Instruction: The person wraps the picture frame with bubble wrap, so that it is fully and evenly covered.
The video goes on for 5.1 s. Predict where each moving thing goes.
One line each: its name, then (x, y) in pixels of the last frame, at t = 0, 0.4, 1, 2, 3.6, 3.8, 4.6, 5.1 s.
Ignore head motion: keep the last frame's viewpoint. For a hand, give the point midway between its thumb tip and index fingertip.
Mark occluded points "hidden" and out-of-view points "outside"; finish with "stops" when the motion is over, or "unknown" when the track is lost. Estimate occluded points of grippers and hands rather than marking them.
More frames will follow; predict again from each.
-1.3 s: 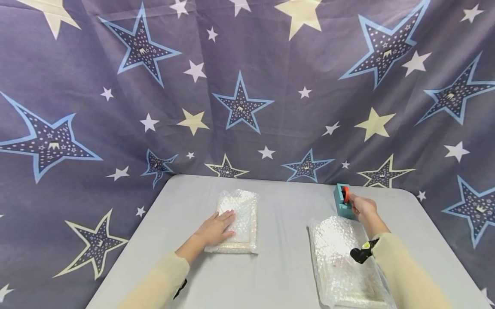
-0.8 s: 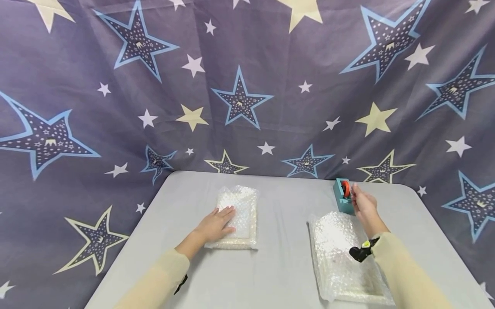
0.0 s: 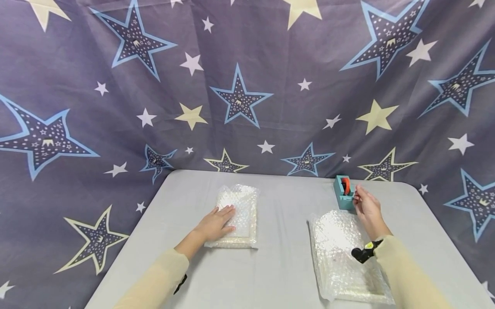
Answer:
strip of clear tape: (353, 194) (353, 195) (355, 193) (350, 201) (351, 205) stops
right hand: (350, 185) (351, 189) (349, 191) (346, 204) (345, 208) stops

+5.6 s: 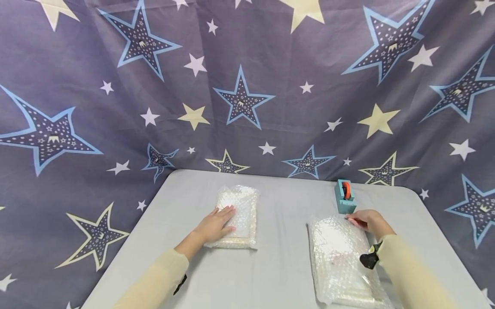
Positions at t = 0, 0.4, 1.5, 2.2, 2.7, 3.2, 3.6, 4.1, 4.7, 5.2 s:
strip of clear tape: (348, 210) (348, 211) (298, 197) (264, 199) (248, 204) (241, 206) (240, 206) (240, 206) hidden hidden

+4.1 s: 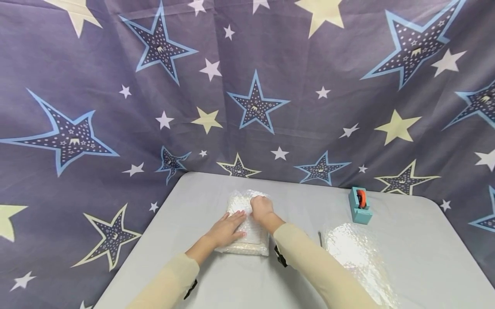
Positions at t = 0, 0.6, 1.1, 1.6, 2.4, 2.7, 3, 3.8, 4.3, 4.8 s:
right hand: (249, 211) (262, 201) (255, 218) (262, 219) (249, 221) (246, 219) (246, 221) (256, 217) (259, 219) (265, 217)

